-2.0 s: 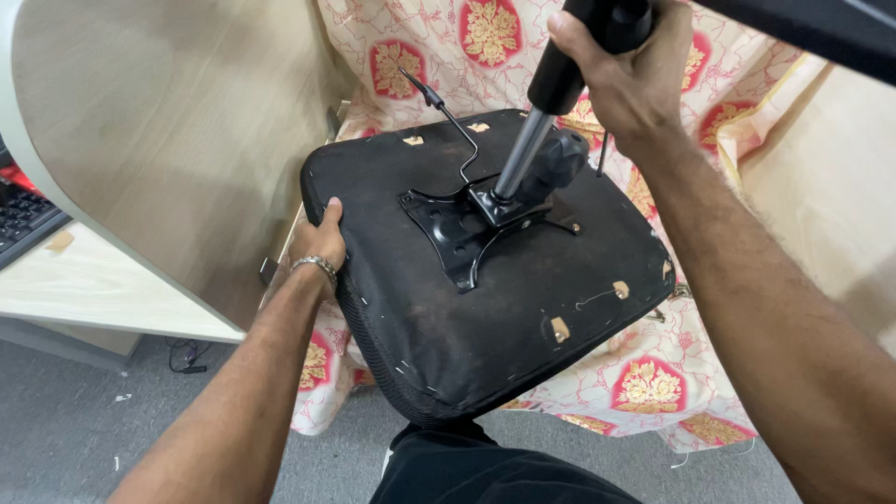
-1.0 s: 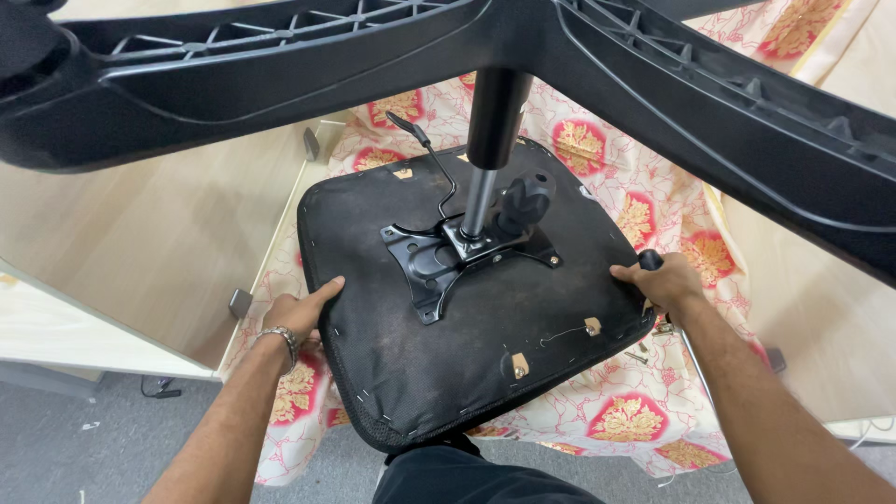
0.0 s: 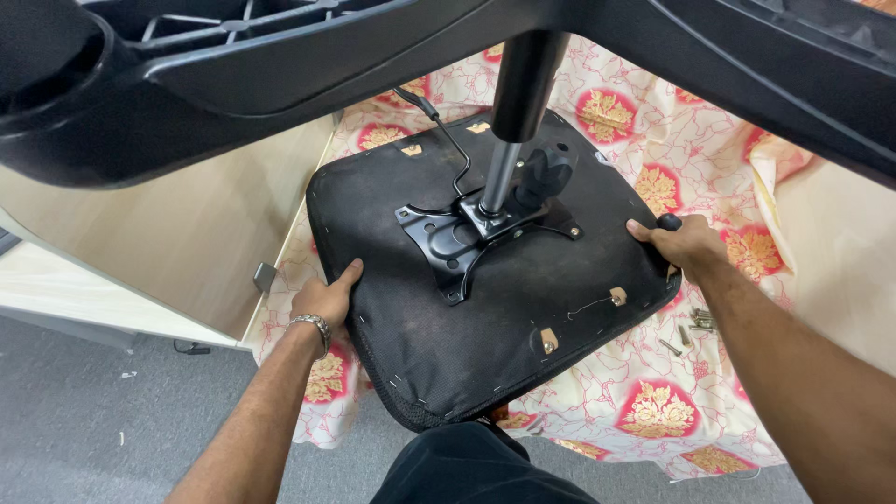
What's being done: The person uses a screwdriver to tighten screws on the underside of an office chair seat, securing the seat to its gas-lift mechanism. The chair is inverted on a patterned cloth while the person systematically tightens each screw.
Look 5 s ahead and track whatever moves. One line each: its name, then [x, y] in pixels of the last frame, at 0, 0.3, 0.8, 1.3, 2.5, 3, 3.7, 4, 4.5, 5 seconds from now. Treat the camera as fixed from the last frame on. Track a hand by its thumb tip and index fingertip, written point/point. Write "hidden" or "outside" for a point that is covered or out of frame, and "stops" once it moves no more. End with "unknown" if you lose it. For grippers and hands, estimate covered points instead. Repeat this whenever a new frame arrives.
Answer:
black office chair: [489, 218] [488, 220] [485, 218] [476, 211] [489, 231] [495, 225] [490, 222] [488, 227] [486, 245] [495, 240]
black-handled screwdriver: [682, 252] [685, 251] [693, 271] [692, 282] [713, 404] [697, 402] [661, 400] [668, 427] [644, 374] [620, 322]
left hand: [362, 262]/[332, 294] [362, 261]/[350, 292] [374, 264]/[342, 277] [369, 253]/[339, 251] [353, 244]/[327, 235] [374, 224]/[349, 218] [389, 202]/[337, 199] [390, 208]/[338, 202] [503, 158]/[484, 133] [564, 77]/[546, 94]
right hand: [631, 230]/[670, 246] [628, 227]/[665, 250] [632, 232]/[652, 242] [637, 233]/[637, 246] [670, 327]/[696, 324] [659, 326]/[676, 335] [633, 322]/[643, 341] [636, 335]/[654, 349] [592, 307]/[615, 307] [585, 306]/[620, 308]

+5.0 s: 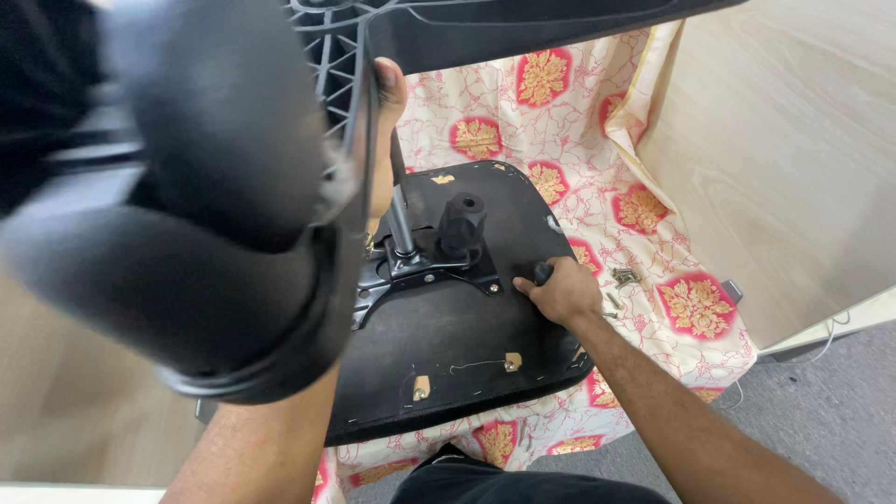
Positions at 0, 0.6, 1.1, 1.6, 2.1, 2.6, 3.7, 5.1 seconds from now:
black-handled screwdriver: [552, 287] [549, 290] [546, 290] [543, 233] [507, 227] [508, 224] stops
left hand: [374, 99]/[376, 119] [314, 76]/[367, 79] [389, 153]/[354, 111] [376, 190]/[354, 175] [371, 330]/[330, 301] [336, 169]/[306, 148] [381, 332]/[328, 303] [379, 330]/[330, 302]
right hand: [516, 286]/[547, 275] [515, 281]/[543, 280] [518, 284]/[539, 282] [502, 175]/[513, 204] [502, 182]/[510, 198] [491, 177]/[504, 196] [501, 186]/[514, 196] [506, 201]/[528, 209]

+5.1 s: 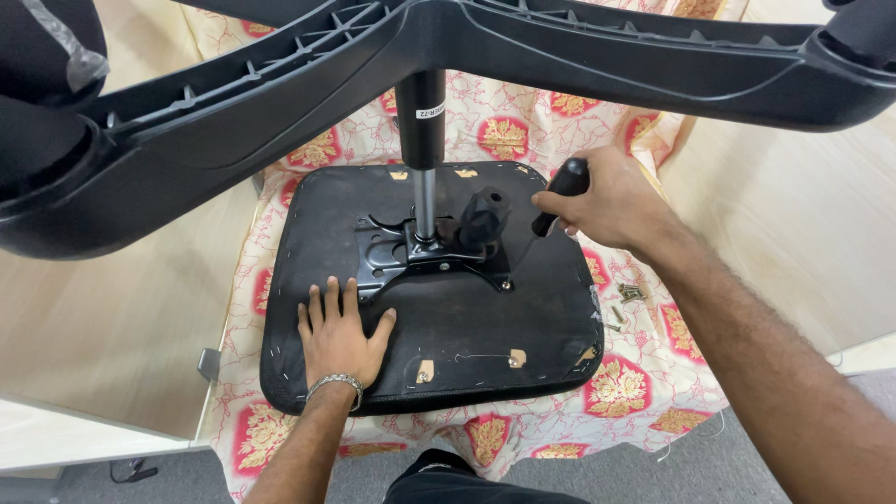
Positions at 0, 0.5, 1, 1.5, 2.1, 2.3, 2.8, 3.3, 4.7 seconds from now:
black-handled screwdriver: [543, 223] [539, 225] [545, 224] [534, 219] [540, 213] [535, 218] [535, 220] [532, 236] [526, 212]
left hand: [392, 313]/[347, 279] [391, 312]/[345, 279] [390, 312]/[346, 278] [392, 311]/[347, 278] [390, 313]/[350, 280] [424, 322]/[401, 281] [482, 369]/[450, 289] [481, 368]/[450, 292] [417, 319]/[404, 296]
right hand: [544, 206]/[564, 216] [550, 228]/[538, 209] [560, 231]/[544, 194] [531, 221]/[535, 194] [538, 196]/[544, 170] [551, 215]/[519, 191] [539, 198]/[546, 161] [513, 200]/[543, 228] [539, 152]/[530, 143]

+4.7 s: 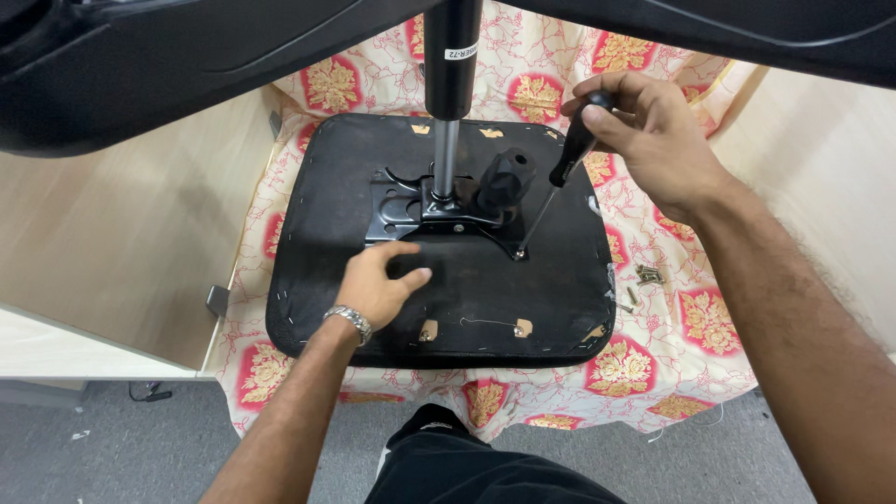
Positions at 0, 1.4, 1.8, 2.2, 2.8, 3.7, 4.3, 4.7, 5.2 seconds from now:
left hand: [429, 277]/[418, 253] [406, 331]/[377, 262] [406, 332]/[377, 262] [403, 332]/[375, 264] [403, 332]/[375, 264] [497, 203]/[476, 170] [635, 131]/[574, 107] [626, 121]/[638, 96] [628, 120]/[624, 102]
right hand: [584, 107]/[574, 97] [594, 114]/[588, 85] [602, 122]/[602, 77] [574, 107]/[598, 97] [611, 108]/[593, 71] [580, 104]/[581, 60] [555, 180]/[568, 167] [570, 178]/[588, 133] [568, 185]/[567, 164]

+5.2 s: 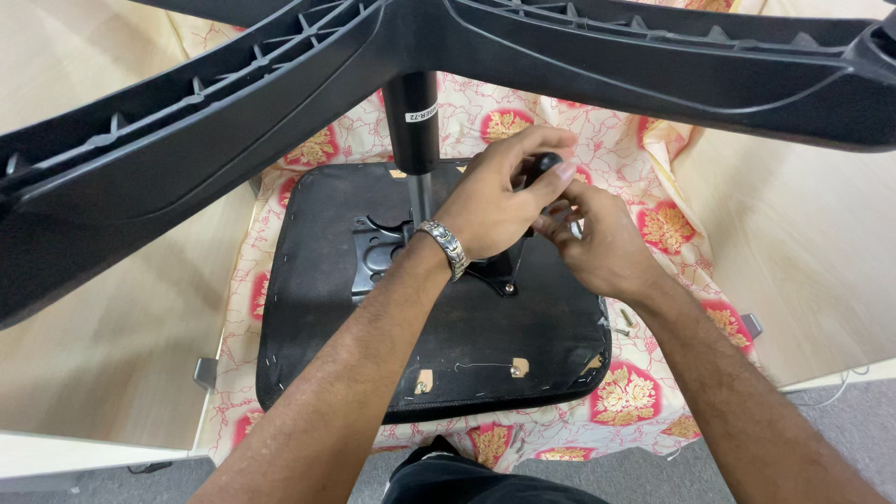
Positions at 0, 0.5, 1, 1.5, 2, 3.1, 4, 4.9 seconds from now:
left hand: [579, 170]/[575, 151] [591, 200]/[519, 176] [570, 197]/[515, 176] [582, 200]/[537, 173] [565, 200]/[532, 171] [584, 197]/[552, 152] [568, 196]/[550, 151] [571, 201]/[530, 174]
right hand: [537, 227]/[535, 206] [527, 239]/[529, 199] [522, 243]/[531, 211] [520, 243]/[523, 208] [520, 243]/[521, 205] [531, 234]/[530, 174] [535, 232]/[535, 172] [531, 228]/[527, 171]

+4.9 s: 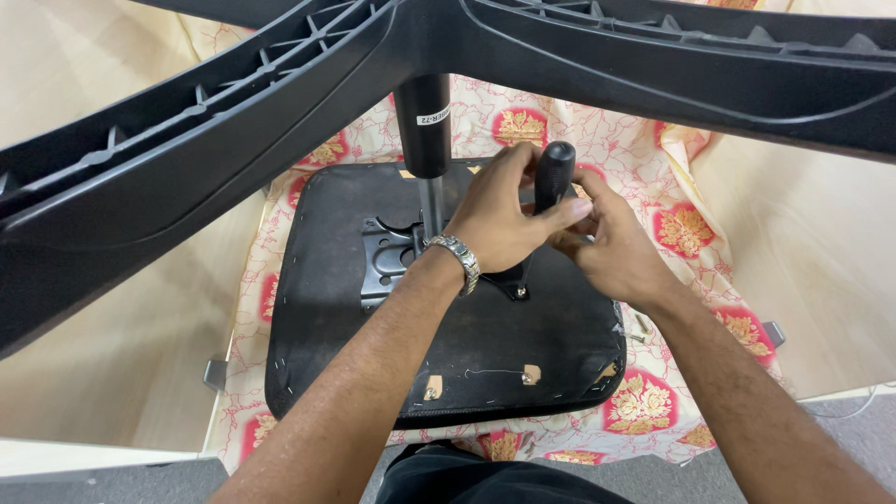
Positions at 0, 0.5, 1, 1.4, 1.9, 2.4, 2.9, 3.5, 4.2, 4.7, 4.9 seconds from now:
left hand: [589, 209]/[547, 180] [577, 216]/[540, 187] [568, 226]/[551, 209] [574, 224]/[569, 202] [584, 228]/[561, 211] [568, 236]/[545, 223] [574, 236]/[542, 220] [567, 235]/[539, 205] [569, 220]/[553, 209] [563, 235]/[544, 214] [565, 224]/[555, 198]
right hand: [547, 235]/[543, 176] [565, 221]/[558, 168] [578, 183]/[569, 140] [577, 173]/[578, 119] [574, 171]/[560, 132] [545, 190]/[542, 145] [543, 185]/[546, 141] [541, 179]/[541, 117] [556, 174]/[536, 135] [545, 181]/[542, 129] [558, 163]/[558, 110]

